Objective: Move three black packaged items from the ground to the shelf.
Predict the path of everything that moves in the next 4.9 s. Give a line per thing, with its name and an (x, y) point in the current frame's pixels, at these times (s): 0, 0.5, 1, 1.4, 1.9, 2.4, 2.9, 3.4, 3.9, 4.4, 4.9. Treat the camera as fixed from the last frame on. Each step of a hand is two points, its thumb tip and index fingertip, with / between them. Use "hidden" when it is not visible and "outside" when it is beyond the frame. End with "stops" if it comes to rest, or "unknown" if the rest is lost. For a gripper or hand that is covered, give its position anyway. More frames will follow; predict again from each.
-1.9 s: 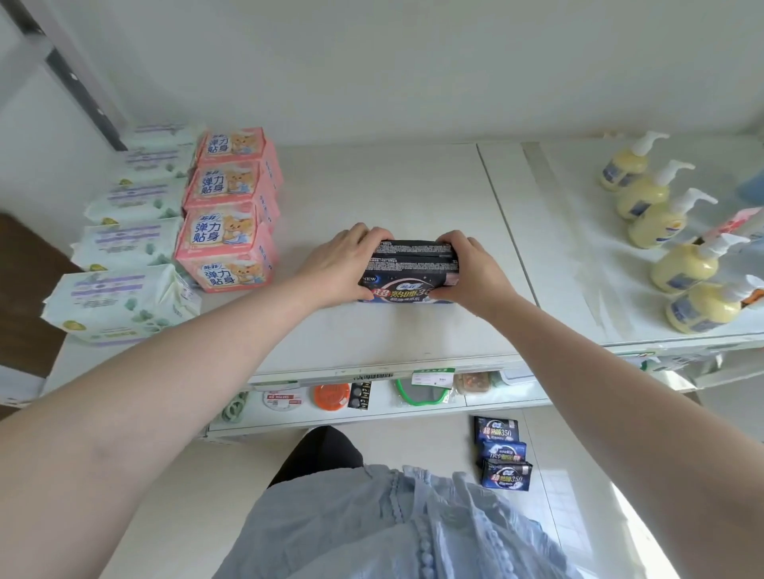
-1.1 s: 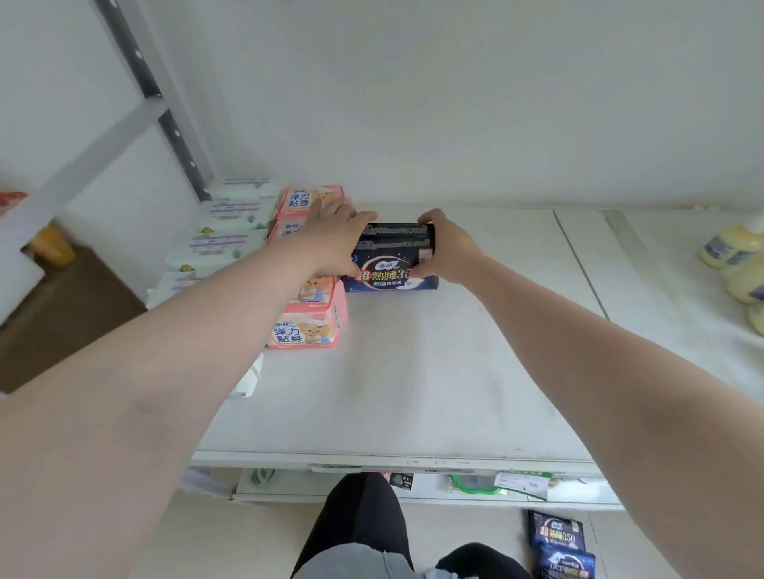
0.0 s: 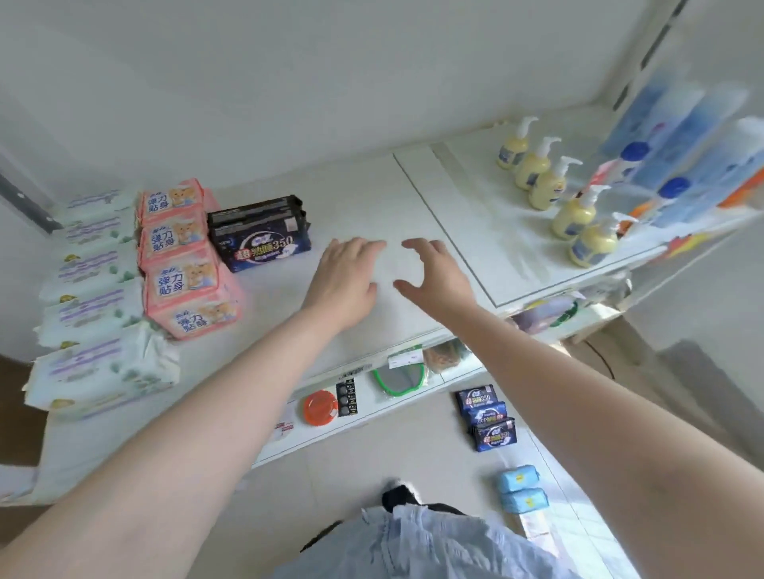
black and blue sanitary pad pack: (487, 415) (487, 415) (487, 415) (487, 415) (487, 415) (487, 415) (487, 415) (496, 414) (569, 394) (692, 378) (704, 408)
black and blue sanitary pad pack: (494, 435) (494, 435) (494, 435) (494, 435) (494, 435) (494, 435) (494, 435) (509, 440) (626, 410) outside outside
left hand: (372, 282)/(382, 240) (530, 462)/(554, 420) (593, 492)/(583, 451) (576, 431)/(560, 405) (568, 406)/(554, 393) (508, 418)/(497, 404) (491, 414)/(484, 398) (497, 416)/(491, 403) (561, 392)/(558, 356) (678, 372)/(652, 346) (676, 412)/(661, 376)
right hand: (396, 281)/(405, 243) (591, 487)/(623, 452) (710, 538)/(729, 504) (662, 444)/(670, 420) (654, 397)/(659, 381) (548, 423)/(550, 414) (509, 430)/(515, 422) (517, 439)/(522, 438) (636, 413)/(641, 414) outside outside

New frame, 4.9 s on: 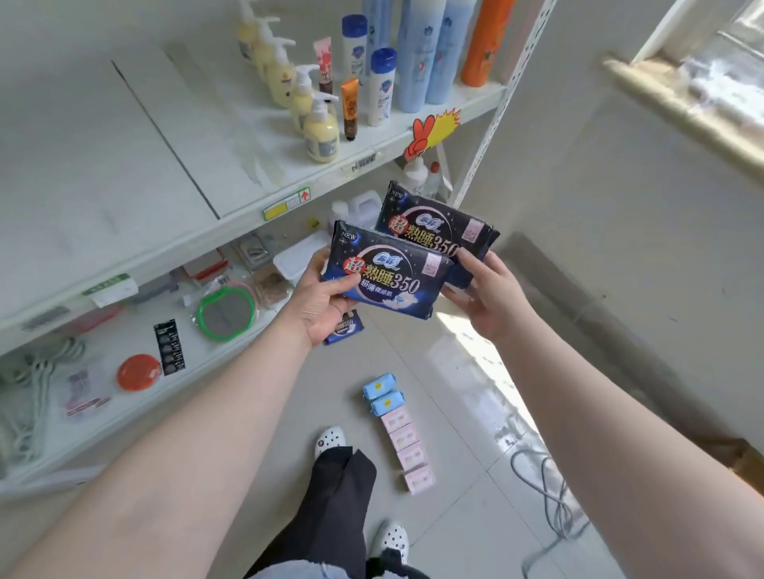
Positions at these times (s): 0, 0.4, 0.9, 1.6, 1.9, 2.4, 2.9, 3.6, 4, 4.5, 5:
black and blue sanitary pad pack: (387, 272) (278, 252) (82, 202) (2, 233) (14, 222) outside outside outside outside outside outside
black and blue sanitary pad pack: (436, 232) (308, 200) (97, 152) (1, 195) (12, 190) outside outside outside outside outside outside
left hand: (361, 281)/(349, 250) (249, 257)/(246, 237) (34, 216)/(4, 186) outside outside outside outside outside outside outside outside
right hand: (456, 255)/(456, 245) (338, 221)/(335, 211) (111, 215)/(128, 173) (22, 232)/(12, 163) (21, 228)/(12, 176) outside outside outside outside outside outside

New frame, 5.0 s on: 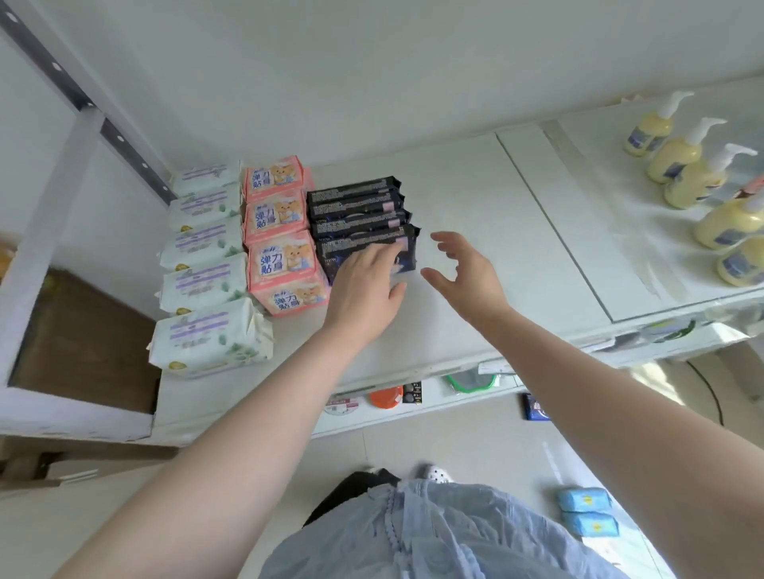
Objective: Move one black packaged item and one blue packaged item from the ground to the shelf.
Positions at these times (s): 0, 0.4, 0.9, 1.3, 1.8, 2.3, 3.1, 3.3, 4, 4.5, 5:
black and blue sanitary pad pack: (536, 408) (536, 408) (536, 408) (536, 408) (536, 408) (536, 408) (551, 405) (563, 418) (653, 441) (549, 355) (394, 290)
light blue soft pack: (584, 499) (584, 499) (584, 499) (584, 499) (584, 499) (584, 499) (587, 492) (607, 481) (738, 502) (694, 451) (530, 316)
left hand: (399, 280)/(398, 240) (468, 380)/(479, 339) (587, 517)/(596, 470) outside/(671, 552) (704, 547)/(682, 500) (588, 453)/(573, 433) (545, 409)/(537, 397) (558, 421)/(550, 407) (649, 460)/(625, 426) (528, 389)/(497, 355) (360, 304)/(344, 271)
right hand: (425, 270)/(436, 237) (506, 376)/(517, 344) (681, 565)/(699, 526) outside outside (663, 511)/(672, 497) (590, 489)/(594, 483) (609, 479)/(615, 476) (740, 504)/(742, 486) (688, 450)/(686, 418) (524, 313)/(534, 299)

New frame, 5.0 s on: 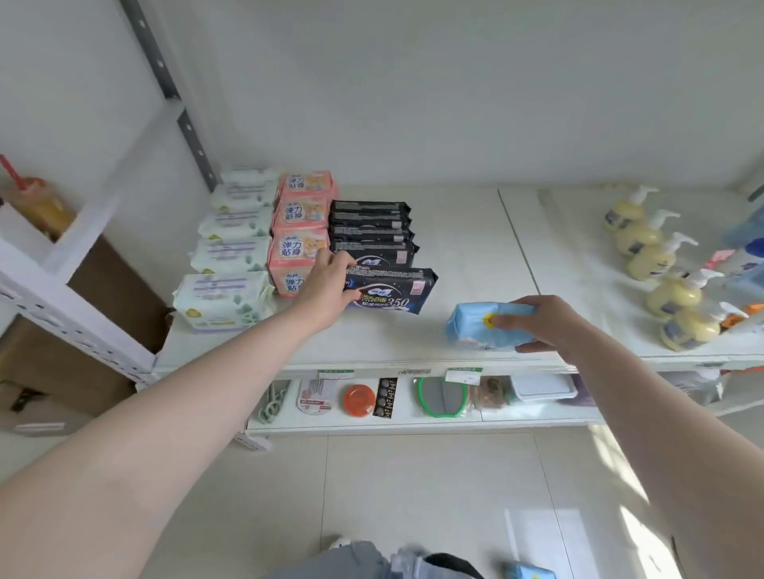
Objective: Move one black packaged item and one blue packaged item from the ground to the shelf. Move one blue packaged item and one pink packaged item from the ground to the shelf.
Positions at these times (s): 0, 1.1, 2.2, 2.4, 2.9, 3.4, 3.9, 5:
light blue soft pack: (492, 325) (434, 219) (439, 216) stops
left hand: (358, 292)/(351, 263) (363, 275)/(392, 227) (380, 281)/(365, 218) (378, 280)/(359, 217) (381, 279)/(359, 217) (383, 237)/(370, 201) (494, 417)/(500, 375) outside
right hand: (488, 323)/(499, 316) (430, 213)/(442, 218) (387, 185)/(392, 175) (344, 195)/(347, 190) (347, 200)/(344, 203) (410, 217)/(409, 209) (518, 446)/(525, 419) outside

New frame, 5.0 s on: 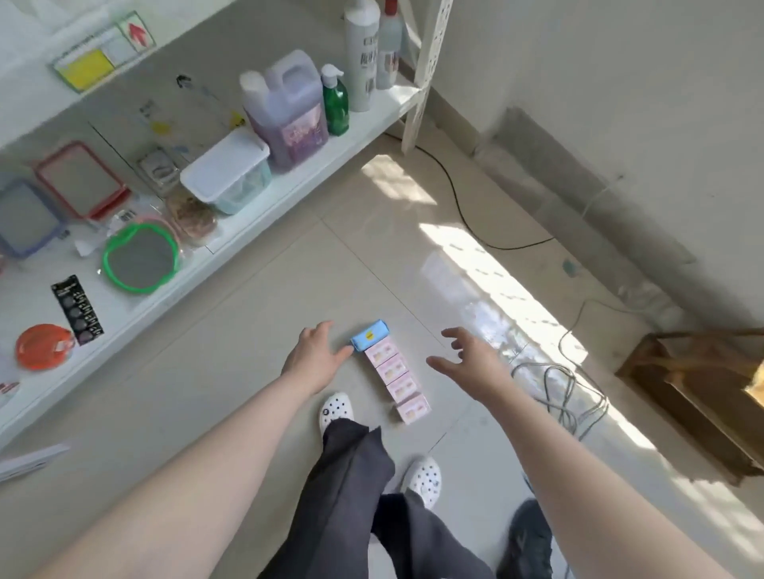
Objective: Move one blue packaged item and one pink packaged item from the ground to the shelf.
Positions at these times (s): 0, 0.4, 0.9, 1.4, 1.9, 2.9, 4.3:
light blue soft pack: (370, 335) (370, 335) (370, 330) (353, 280) (232, 219) hidden outside
small pink pack: (382, 352) (382, 352) (379, 349) (372, 306) (324, 289) outside outside
left hand: (351, 343)/(330, 320) (360, 343)/(345, 333) (364, 334)/(359, 330) (345, 288)/(345, 285) (220, 234)/(223, 224) outside outside
right hand: (429, 357)/(444, 332) (395, 345)/(407, 332) (379, 344)/(385, 334) (373, 298)/(378, 293) (332, 280)/(345, 267) outside outside

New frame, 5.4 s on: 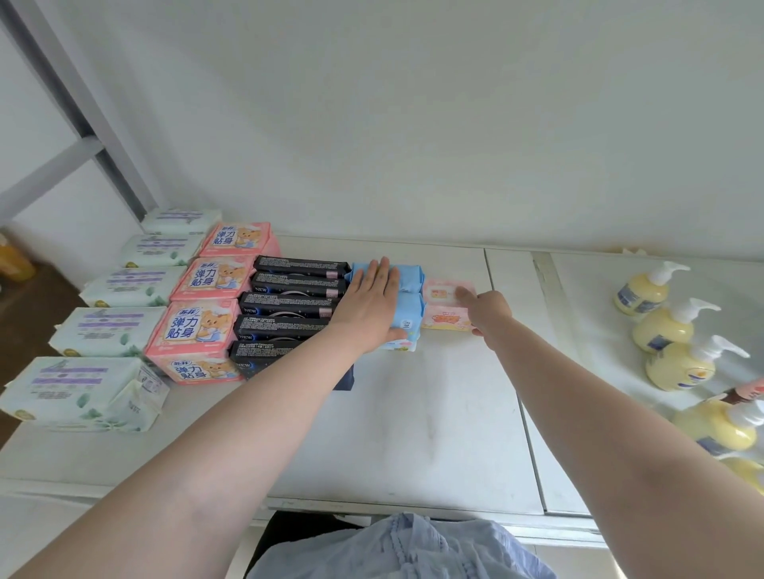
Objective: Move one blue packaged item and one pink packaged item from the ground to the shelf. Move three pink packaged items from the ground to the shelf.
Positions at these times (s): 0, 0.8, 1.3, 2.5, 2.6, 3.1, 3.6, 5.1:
left hand: (406, 328)/(391, 263) (426, 349)/(436, 305) outside outside outside outside outside outside
right hand: (458, 286)/(467, 308) (474, 345)/(499, 345) outside outside outside outside outside outside

